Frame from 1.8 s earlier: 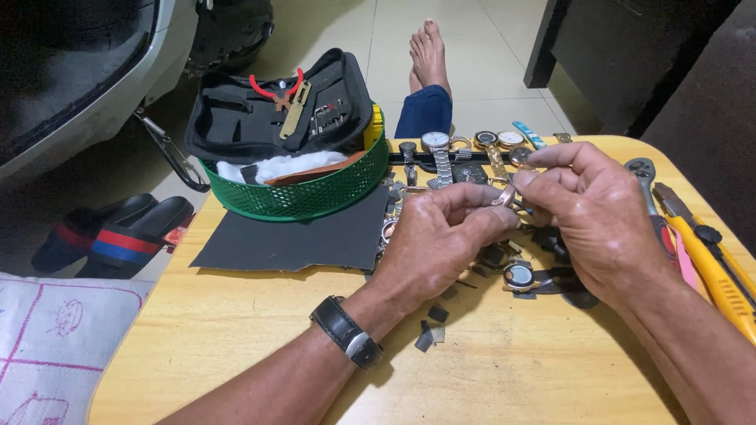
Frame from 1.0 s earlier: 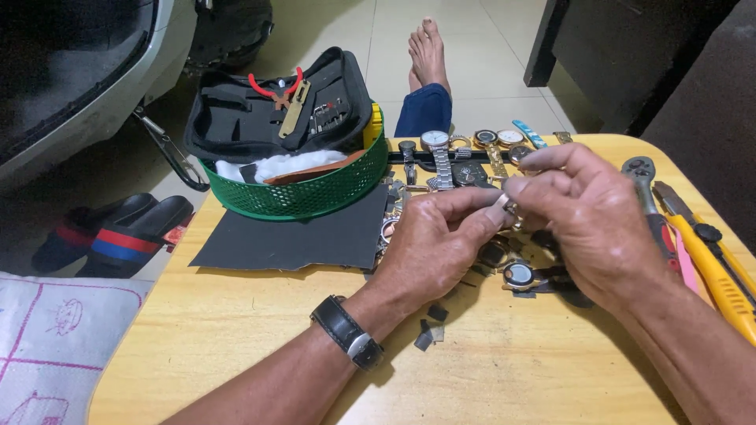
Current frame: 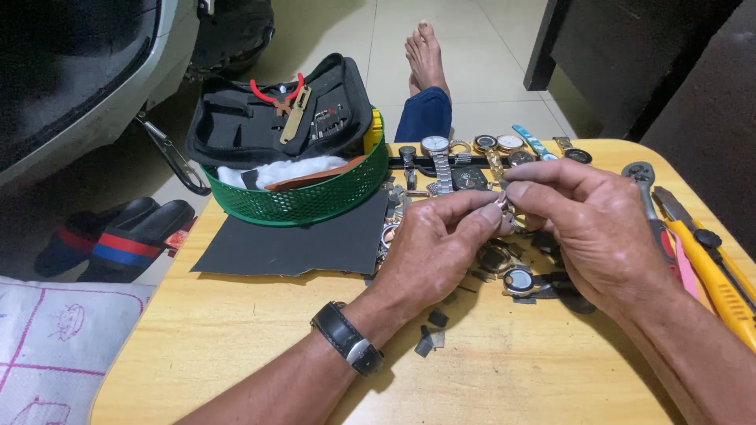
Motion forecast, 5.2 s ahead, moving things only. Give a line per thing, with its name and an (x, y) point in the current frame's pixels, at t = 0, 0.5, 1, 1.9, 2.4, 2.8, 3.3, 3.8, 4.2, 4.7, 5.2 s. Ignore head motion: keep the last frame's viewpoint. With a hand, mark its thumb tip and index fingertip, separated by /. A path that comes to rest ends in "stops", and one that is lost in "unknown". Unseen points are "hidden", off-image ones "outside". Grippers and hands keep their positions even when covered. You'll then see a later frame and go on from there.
left hand: (494, 215)/(511, 206) (493, 212)/(510, 200) (491, 210)/(507, 203) (489, 193)/(499, 217) (489, 205)/(508, 211) (492, 213)/(508, 221) (491, 216)/(510, 214) (489, 215)/(507, 212) (490, 214)/(508, 217) (488, 198)/(499, 222) (481, 204)/(503, 201)

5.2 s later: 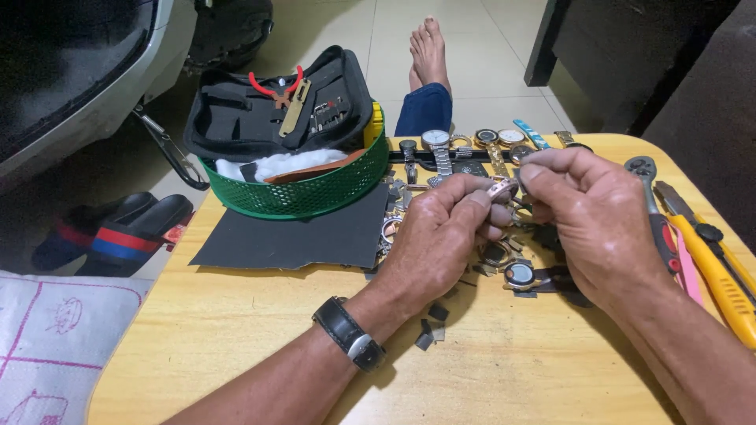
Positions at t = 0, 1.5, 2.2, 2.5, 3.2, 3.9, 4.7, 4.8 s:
silver ring-shaped watch case: (500, 190) (501, 199) (495, 193) (500, 194) (501, 196) (499, 194) (503, 197) (509, 204)
small dark sandpaper piece: (520, 179) (506, 188) (502, 191) (511, 182) (506, 185) (504, 186) (505, 187) (511, 185)
left hand: (484, 198)/(506, 196) (493, 206)/(508, 207) (485, 199)/(503, 199) (494, 196)/(505, 211) (496, 202)/(507, 205) (494, 200)/(507, 204) (498, 203)/(508, 207) (503, 210)/(514, 212)
right hand: (529, 179)/(525, 163) (518, 185)/(519, 177) (514, 192)/(515, 179) (526, 178)/(525, 166) (520, 182)/(518, 171) (518, 185)/(518, 176) (519, 185)/(519, 175) (521, 181)/(524, 170)

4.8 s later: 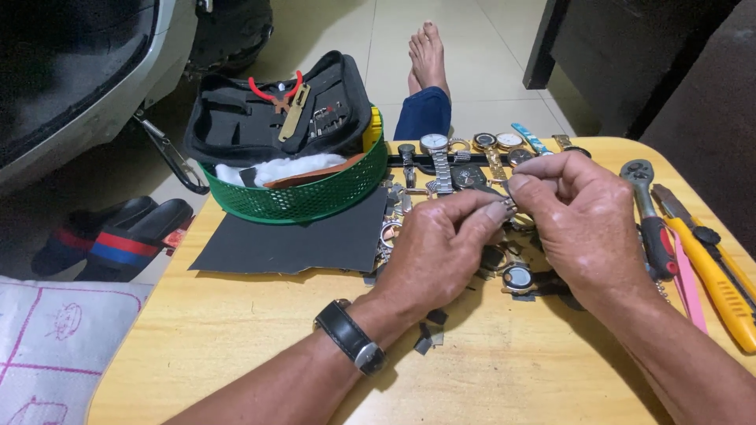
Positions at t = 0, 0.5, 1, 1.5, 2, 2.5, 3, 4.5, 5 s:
silver ring-shaped watch case: (507, 208) (499, 201) (494, 202) (496, 199) (496, 194) (501, 200) (495, 202) (499, 193) (500, 201)
left hand: (501, 214)/(512, 216) (491, 207)/(505, 211) (490, 206)/(502, 211) (491, 204)/(502, 215) (484, 204)/(499, 214) (492, 206)/(504, 230) (486, 202)/(494, 233) (488, 201)/(508, 204) (490, 211)/(507, 191)
right hand: (519, 185)/(521, 174) (514, 190)/(515, 179) (510, 197)/(510, 184) (512, 191)/(511, 181) (516, 184)/(516, 169) (517, 188)/(514, 171) (508, 192)/(503, 178) (524, 179)/(516, 160) (517, 187)/(515, 164)

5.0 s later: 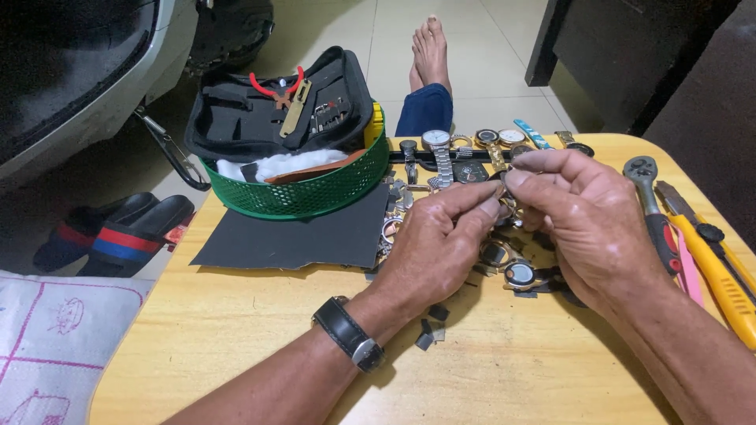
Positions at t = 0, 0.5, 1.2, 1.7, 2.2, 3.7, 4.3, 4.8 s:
silver ring-shaped watch case: (502, 198) (496, 189) (480, 197) (459, 177) (462, 169) (463, 186) (467, 183) (465, 180)
small dark sandpaper piece: (506, 179) (535, 167) (500, 192) (519, 193) (499, 258) stops
file tool with blue and black handle: hidden (530, 212) (530, 212) (530, 212) (531, 220) (542, 197) (531, 198) (538, 202)
left hand: (492, 208)/(509, 188) (488, 199)/(512, 192) (452, 169)/(479, 183) (436, 157)/(463, 162) (433, 157)/(457, 158) (440, 163)/(464, 161) (436, 149)/(485, 175) (455, 167)/(473, 166)
right hand: (519, 184)/(517, 161) (542, 172)/(545, 147) (512, 189)/(504, 182) (526, 196)/(525, 193) (522, 231)/(538, 228) (529, 196)/(527, 182) (510, 201)/(506, 186) (521, 205)/(516, 192)

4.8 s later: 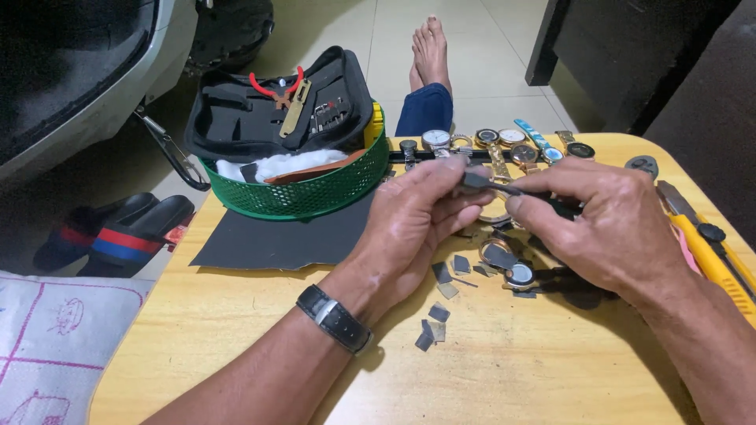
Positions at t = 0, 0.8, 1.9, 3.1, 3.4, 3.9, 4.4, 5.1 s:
silver ring-shaped watch case: (465, 178) (457, 182) (493, 207) (484, 205) (482, 203) (491, 218) (486, 210) (493, 199)
small dark sandpaper piece: (500, 256) (500, 256) (510, 187) (501, 196) (501, 197) (499, 197) (505, 200) (509, 185)
file tool with blue and black handle: (539, 199) (536, 206) (644, 230) stops
left hand: (455, 166)/(473, 165) (448, 161)/(465, 175) (472, 186)/(489, 206) (463, 172)/(480, 200) (460, 173)/(477, 197) (474, 182)/(491, 208) (464, 174)/(485, 199) (483, 186)/(495, 196)
right hand: (522, 203)/(517, 190) (517, 240)/(531, 235) (522, 189)/(515, 179) (513, 202)/(509, 195) (515, 205)/(509, 197) (514, 195)/(509, 190) (520, 198)/(513, 191) (522, 183)/(517, 172)

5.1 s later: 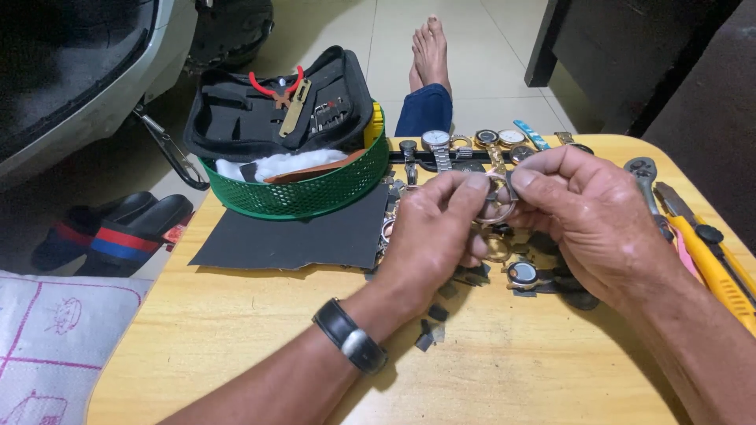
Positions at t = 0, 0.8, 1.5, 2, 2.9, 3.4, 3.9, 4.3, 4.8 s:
silver ring-shaped watch case: (495, 198) (491, 213) (491, 217) (481, 215) (477, 209) (485, 197) (478, 200) (478, 207) (492, 214)
small dark sandpaper piece: (512, 184) (500, 197) (497, 199) (496, 207) (494, 203) (501, 189) (496, 202) (494, 200) (496, 195)
left hand: (485, 184)/(497, 195) (489, 193)/(499, 213) (479, 193)/(495, 201) (469, 190)/(483, 194) (465, 194)/(468, 197) (473, 184)/(469, 179) (466, 187)/(474, 184) (467, 189)/(478, 195) (484, 195)/(494, 198)
right hand: (524, 182)/(519, 171) (512, 191)/(499, 184) (510, 192)/(497, 185) (510, 200)/(491, 181) (506, 197)/(492, 178) (516, 180)/(499, 163) (509, 195)/(490, 170) (507, 194)/(487, 177) (511, 189)/(489, 182)

